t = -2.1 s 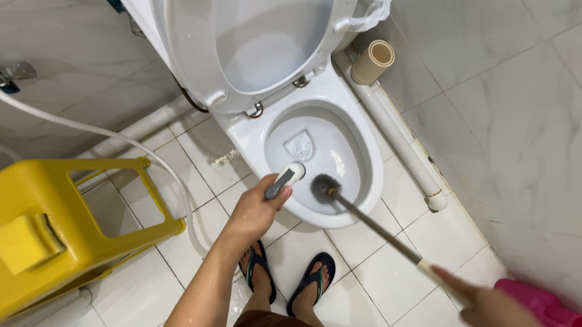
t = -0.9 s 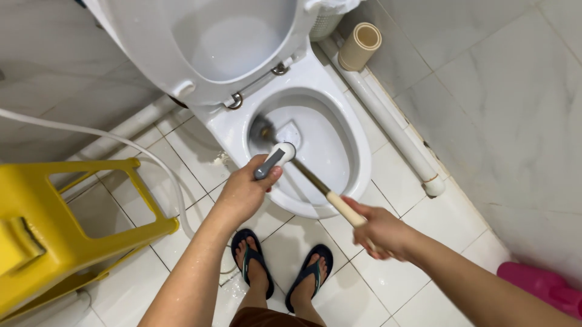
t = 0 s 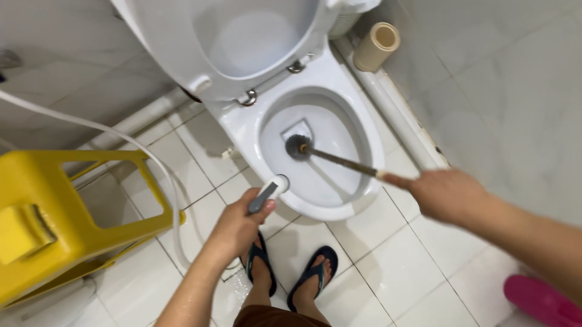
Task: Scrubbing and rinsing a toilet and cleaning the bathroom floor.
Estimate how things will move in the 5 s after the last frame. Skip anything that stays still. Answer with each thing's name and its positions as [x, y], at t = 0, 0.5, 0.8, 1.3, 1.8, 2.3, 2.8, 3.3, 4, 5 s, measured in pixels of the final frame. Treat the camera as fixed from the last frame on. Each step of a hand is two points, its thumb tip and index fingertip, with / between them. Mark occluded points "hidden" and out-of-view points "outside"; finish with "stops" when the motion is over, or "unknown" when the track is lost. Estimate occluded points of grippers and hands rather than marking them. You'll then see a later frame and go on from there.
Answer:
long-handled toilet brush: [353, 165] [317, 162] [310, 165] [318, 164] [310, 164] [314, 167] [306, 152] [308, 168] [304, 167] [361, 139]
white and gray bidet sprayer with hose: [267, 193] [265, 181] [271, 177] [278, 168] [277, 160] [279, 162] [274, 164] [275, 165] [269, 163] [269, 171]
left hand: [274, 200]/[269, 195] [272, 191]/[270, 188] [277, 185]/[274, 183] [283, 175]/[278, 171] [283, 168]/[277, 164] [285, 168]/[279, 164] [281, 172]/[277, 167] [282, 170]/[277, 166] [276, 170]/[272, 165] [277, 179]/[273, 173]
right hand: [433, 190]/[382, 173] [342, 193]/[331, 177] [324, 210]/[327, 188] [336, 203]/[330, 178] [319, 188]/[319, 170] [332, 196]/[322, 171] [307, 167]/[311, 170] [323, 202]/[318, 176] [308, 179]/[305, 180] [434, 151]/[386, 139]

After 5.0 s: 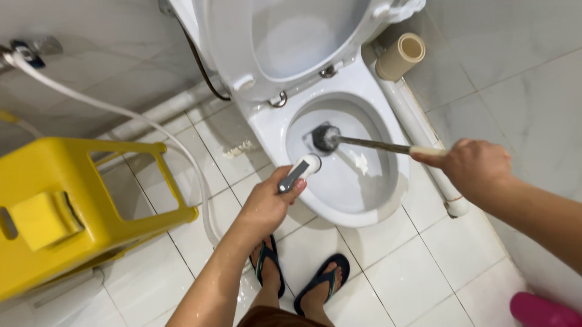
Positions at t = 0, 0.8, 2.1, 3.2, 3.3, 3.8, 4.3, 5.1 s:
long-handled toilet brush: [387, 147] [372, 174] [355, 171] [352, 187] [361, 195] [375, 159] [413, 234] [365, 238]
white and gray bidet sprayer with hose: [297, 174] [302, 171] [312, 178] [309, 170] [309, 168] [299, 175] [313, 177] [330, 195]
left hand: [306, 183]/[299, 175] [311, 178]/[304, 171] [321, 185]/[311, 175] [319, 179]/[311, 171] [319, 178]/[312, 168] [310, 185]/[303, 176] [324, 188]/[312, 194] [343, 209]/[330, 202]
right hand: [463, 166]/[413, 149] [402, 210]/[396, 209] [373, 187]/[376, 189] [377, 241]/[371, 198] [398, 257]/[386, 207] [432, 195]/[400, 168] [506, 307]/[456, 257] [424, 319]/[395, 260]

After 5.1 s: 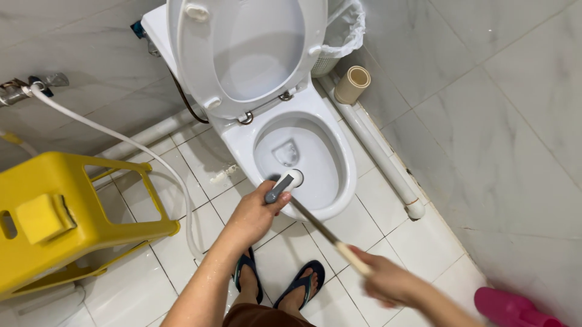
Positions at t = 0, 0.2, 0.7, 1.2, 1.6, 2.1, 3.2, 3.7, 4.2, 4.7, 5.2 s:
long-handled toilet brush: [323, 231] [318, 227] [361, 215] [374, 199] [352, 227] [343, 217] [343, 212] [355, 197] [358, 200] [345, 172] [318, 162]
white and gray bidet sprayer with hose: [282, 186] [284, 189] [304, 199] [314, 215] [309, 211] [310, 213] [320, 201] [331, 199] [343, 201] [338, 199] [316, 186]
left hand: [291, 195]/[284, 194] [294, 197]/[285, 196] [313, 210]/[302, 209] [325, 224]/[319, 222] [316, 224]/[321, 213] [317, 220]/[307, 203] [332, 203]/[315, 191] [337, 208]/[326, 187] [343, 212]/[338, 188] [334, 207]/[335, 183] [312, 197]/[314, 174]
right hand: [374, 293]/[351, 249] [362, 283]/[345, 242] [418, 250]/[381, 222] [425, 236]/[391, 210] [411, 265]/[373, 231] [398, 253]/[366, 223] [391, 257]/[366, 223] [393, 250]/[377, 212] [380, 247]/[376, 212] [358, 209]/[359, 185] [330, 198]/[336, 180]

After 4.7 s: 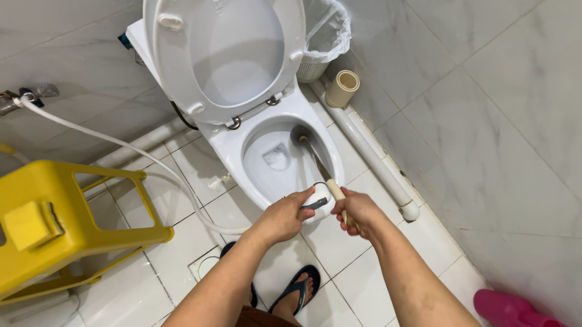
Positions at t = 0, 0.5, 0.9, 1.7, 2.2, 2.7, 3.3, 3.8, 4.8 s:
long-handled toilet brush: [325, 174] [298, 165] [299, 163] [269, 159] [273, 158] [271, 167] [286, 204] [320, 221] [328, 176]
white and gray bidet sprayer with hose: [316, 202] [294, 190] [271, 174] [240, 153] [240, 158] [232, 157] [247, 185] [274, 211] [287, 182]
left hand: [311, 210]/[313, 186] [289, 201]/[292, 178] [267, 186]/[271, 165] [238, 163]/[237, 145] [237, 167]/[238, 150] [229, 167]/[229, 149] [243, 193]/[249, 177] [269, 215]/[276, 205] [280, 189]/[288, 174]
right hand: [337, 211]/[340, 187] [309, 202]/[317, 183] [308, 202]/[318, 186] [277, 197]/[292, 179] [279, 194]/[292, 176] [283, 205]/[293, 183] [317, 245]/[309, 215] [365, 262]/[345, 229] [365, 218]/[347, 195]

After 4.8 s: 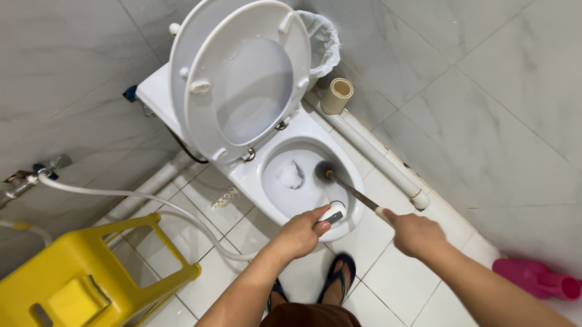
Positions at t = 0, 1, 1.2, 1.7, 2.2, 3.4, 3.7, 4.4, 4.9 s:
long-handled toilet brush: [362, 198] [320, 188] [316, 180] [326, 177] [366, 198] [372, 209] [373, 212] [371, 214] [375, 222]
white and gray bidet sprayer with hose: [330, 214] [336, 197] [338, 191] [326, 189] [326, 197] [328, 199] [325, 200] [329, 198] [330, 194]
left hand: [327, 223]/[328, 205] [333, 206]/[331, 189] [339, 201]/[335, 183] [326, 199]/[322, 180] [328, 205]/[322, 191] [327, 206]/[323, 194] [324, 207]/[321, 195] [328, 204]/[325, 192] [330, 199]/[325, 189]
right hand: [409, 236]/[384, 213] [344, 188]/[342, 194] [335, 179]/[334, 183] [353, 182]/[346, 184] [434, 213]/[398, 199] [435, 232]/[404, 213] [436, 235]/[405, 217] [433, 238]/[401, 220] [432, 246]/[414, 233]

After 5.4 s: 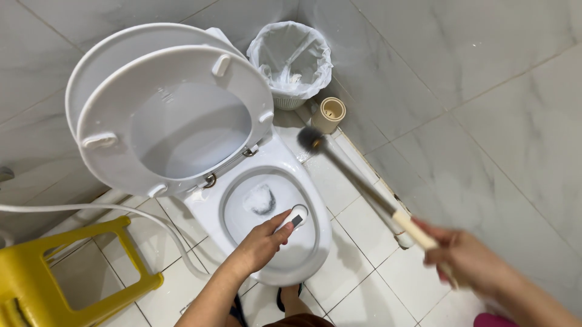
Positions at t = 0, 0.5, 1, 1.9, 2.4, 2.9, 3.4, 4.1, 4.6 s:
long-handled toilet brush: [375, 196] [378, 112] [371, 104] [375, 68] [361, 65] stops
white and gray bidet sprayer with hose: [294, 219] [318, 173] [323, 170] [315, 177] [279, 174] [191, 168] [143, 154] [91, 108] [95, 100]
left hand: [293, 224]/[289, 212] [318, 180]/[313, 167] [323, 175]/[317, 164] [314, 183]/[308, 173] [278, 186]/[276, 170] [191, 188]/[195, 171] [140, 172]/[150, 153] [82, 130]/[104, 108] [85, 117]/[111, 104]
right hand: [421, 259]/[410, 224] [393, 133]/[391, 127] [394, 111]/[389, 110] [398, 65]/[421, 24] [298, 98]/[296, 98] [222, 128]/[215, 134] [200, 108]/[190, 111] [168, 60]/[159, 64] [189, 39]/[206, 24]

